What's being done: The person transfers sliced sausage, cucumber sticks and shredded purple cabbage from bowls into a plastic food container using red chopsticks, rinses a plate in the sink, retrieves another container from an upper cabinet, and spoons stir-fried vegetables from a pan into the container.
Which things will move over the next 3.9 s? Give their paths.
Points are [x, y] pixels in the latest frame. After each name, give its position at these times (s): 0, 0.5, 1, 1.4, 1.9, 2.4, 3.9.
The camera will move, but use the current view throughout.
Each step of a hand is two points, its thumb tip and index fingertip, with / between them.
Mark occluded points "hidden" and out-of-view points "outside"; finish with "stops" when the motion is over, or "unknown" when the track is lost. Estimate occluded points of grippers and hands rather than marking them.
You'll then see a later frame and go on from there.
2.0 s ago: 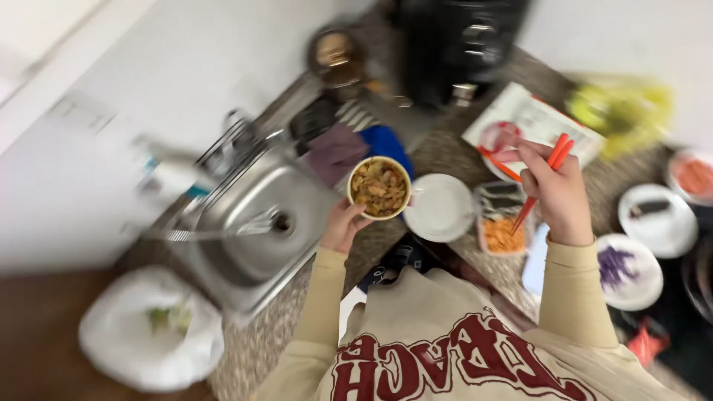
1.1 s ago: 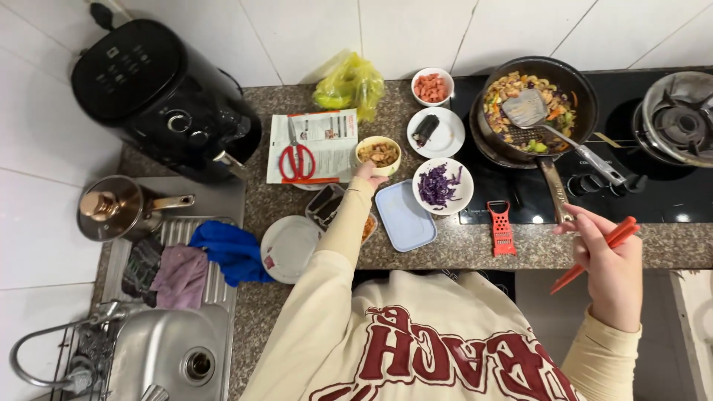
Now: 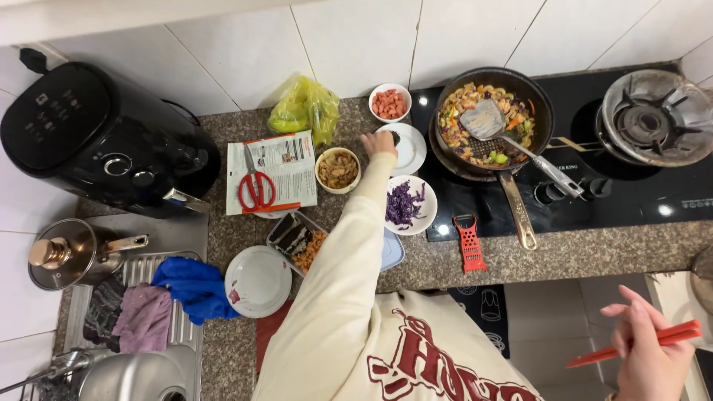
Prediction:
red chopsticks: [635, 344] [570, 298] [421, 269] [404, 296] [404, 315] [399, 310] [396, 306]
dark seaweed roll: [393, 138] [339, 147] [266, 248] [257, 239] [269, 239] [264, 240] [257, 244]
left hand: [388, 148]/[386, 144] [332, 151]/[336, 148] [270, 258]/[267, 243] [262, 246]/[258, 232] [272, 249]/[265, 237] [267, 246]/[261, 232] [293, 264]/[269, 236]
right hand: [634, 306]/[621, 295] [557, 263]/[547, 253] [400, 247]/[389, 239] [385, 268]/[377, 260] [389, 282]/[381, 272] [382, 279]/[376, 269] [381, 276]/[374, 265]

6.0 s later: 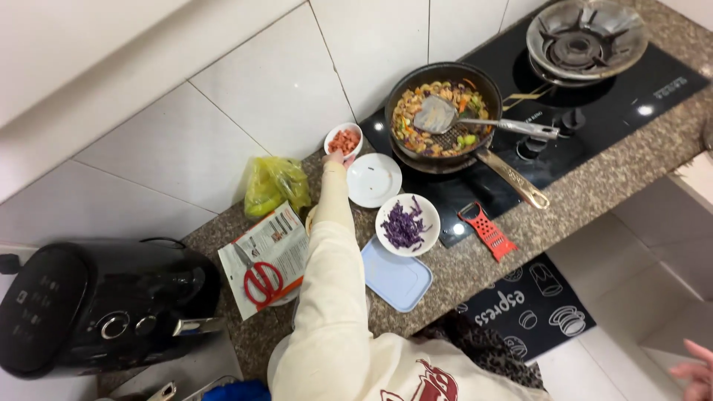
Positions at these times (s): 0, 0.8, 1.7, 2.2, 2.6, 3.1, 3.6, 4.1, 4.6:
red chopsticks: hidden [444, 356] outside [377, 399] [380, 400] [382, 397] outside outside outside
small white bowl: [343, 141] [320, 381] outside stops
sliced sausage pieces: [344, 141] [325, 366] outside outside outside outside outside stops
left hand: [340, 152]/[339, 149] [323, 354]/[326, 337] outside/[325, 400] outside/[325, 400] outside/[325, 400] outside/[330, 398] outside/[328, 397] outside/[327, 397] outside/[322, 396]
right hand: [698, 365]/[686, 340] [447, 326]/[444, 345] outside [368, 393]/[375, 394] [373, 391]/[382, 394] [372, 391]/[381, 393] outside outside outside

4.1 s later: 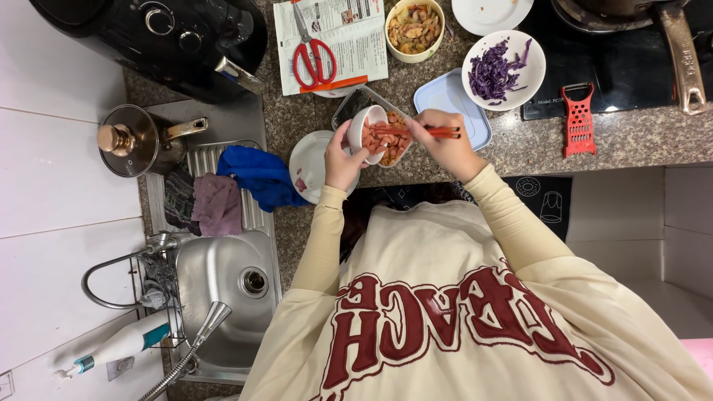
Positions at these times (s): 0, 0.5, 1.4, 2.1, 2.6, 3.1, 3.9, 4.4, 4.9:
red chopsticks: [412, 130] [416, 134] [420, 135] [425, 138] [450, 135] [431, 133] [439, 136] [467, 117] outside
small white bowl: [368, 134] [366, 132] [359, 133] [359, 133] [354, 128] [347, 128] [351, 117] [355, 95] outside
sliced sausage pieces: [379, 139] [377, 139] [376, 141] [381, 140] [395, 136] [394, 136] [393, 129] stops
left hand: [366, 151]/[354, 120] [363, 146]/[348, 118] [351, 150]/[340, 121] [353, 148]/[341, 118] [346, 148]/[332, 117] [339, 148]/[323, 118] [342, 137]/[327, 108] [346, 115]/[333, 86] [393, 4]/outside
right hand: [407, 123]/[413, 131] [408, 127]/[416, 135] [414, 130]/[422, 136] [418, 132]/[427, 139] [441, 126]/[448, 136] [421, 130]/[429, 135] [428, 136]/[435, 137] [463, 107]/[462, 118] outside

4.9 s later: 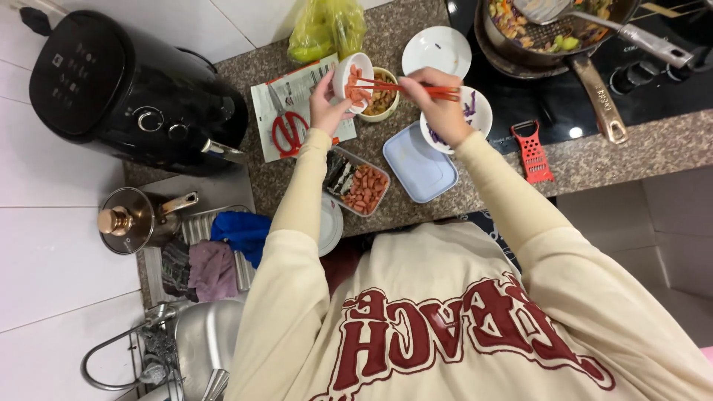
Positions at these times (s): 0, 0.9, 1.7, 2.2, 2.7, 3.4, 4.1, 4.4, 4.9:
red chopsticks: [405, 88] [395, 70] [404, 84] [485, 99] [429, 138] [447, 21] [407, 11] outside [270, 225]
small white bowl: [353, 82] [354, 79] [358, 76] [251, 137] [301, 228] [299, 237] [297, 252] [285, 275] [230, 342]
small plain white plate: [436, 53] [436, 53] [436, 53] [436, 53] [436, 53] [443, 63] [412, 54] [401, 40] [261, 262]
white plate with flower print: [329, 225] [329, 225] [329, 225] [329, 225] [329, 225] [329, 225] [313, 241] [303, 259] [250, 324]
left hand: [350, 102]/[335, 69] [352, 102]/[341, 63] [355, 101]/[346, 62] [247, 165]/[245, 152] [292, 252]/[288, 239] [294, 270]/[291, 268] [317, 274]/[303, 275] [305, 297]/[292, 295] [252, 356]/[242, 356]
right hand: [405, 79]/[404, 84] [388, 65]/[393, 66] [387, 88]/[393, 85] [520, 79]/[500, 90] [442, 118]/[432, 129] [449, 37]/[457, 42] [419, 18]/[424, 12] [417, 6]/[425, 6] [269, 237]/[281, 228]

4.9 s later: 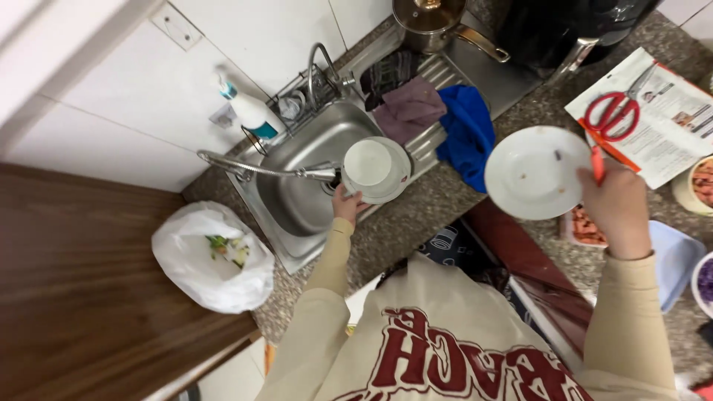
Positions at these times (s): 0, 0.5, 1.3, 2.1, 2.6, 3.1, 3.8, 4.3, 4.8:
red chopsticks: [598, 167] [532, 194] [447, 198] [527, 231] [549, 274] [576, 325] [697, 375] outside outside
small white bowl: [367, 163] [330, 155] [311, 137] [311, 137] [311, 137] [301, 142] [354, 153] stops
small plain white plate: [538, 173] [477, 182] [393, 153] [330, 169] [333, 162] [343, 158] stops
white plate with flower print: [379, 172] [340, 165] [333, 145] stops
white and orange food packet: [646, 116] [646, 116] [646, 116] [646, 116] [646, 116] [646, 116] [646, 116] [590, 136] [583, 121]
red-handled scissors: [617, 109] [617, 109] [617, 109] [617, 109] [617, 109] [617, 109] [617, 109] [561, 123] [549, 121]
left hand: [360, 190]/[348, 178] [328, 184]/[314, 175] [368, 168]/[382, 173] [323, 191]/[330, 192] [322, 179]/[328, 180] [309, 166]/[317, 165] [412, 120]/[407, 115] [584, 135]/[565, 80] [575, 121]/[572, 102]
right hand: [582, 172]/[593, 179] [516, 193]/[526, 205] [433, 165]/[438, 177] [525, 195]/[523, 184] [556, 237]/[554, 230] [585, 287]/[583, 277] outside outside outside

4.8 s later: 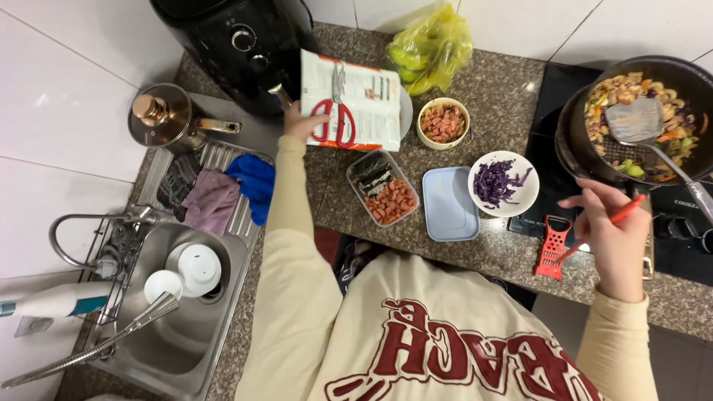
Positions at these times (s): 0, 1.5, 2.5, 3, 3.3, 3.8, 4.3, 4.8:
red chopsticks: [602, 227] [518, 235] [397, 188] [403, 206] [402, 208] [403, 215] [399, 215] [398, 223]
white and orange food packet: [350, 102] [279, 184] stops
red-handled scissors: [334, 115] [285, 196] stops
flower-print plate of cucumber and carrot: [402, 111] [361, 115] [358, 197] stops
left hand: [327, 119]/[316, 105] [329, 121]/[333, 118] [319, 212]/[323, 204] [327, 210]/[330, 206] stops
right hand: [592, 193]/[581, 182] [561, 225]/[524, 244] [396, 184]/[402, 190] [400, 200]/[409, 208] [400, 203]/[410, 212] [402, 210]/[413, 219] [395, 214]/[406, 218] [397, 223]/[408, 230]

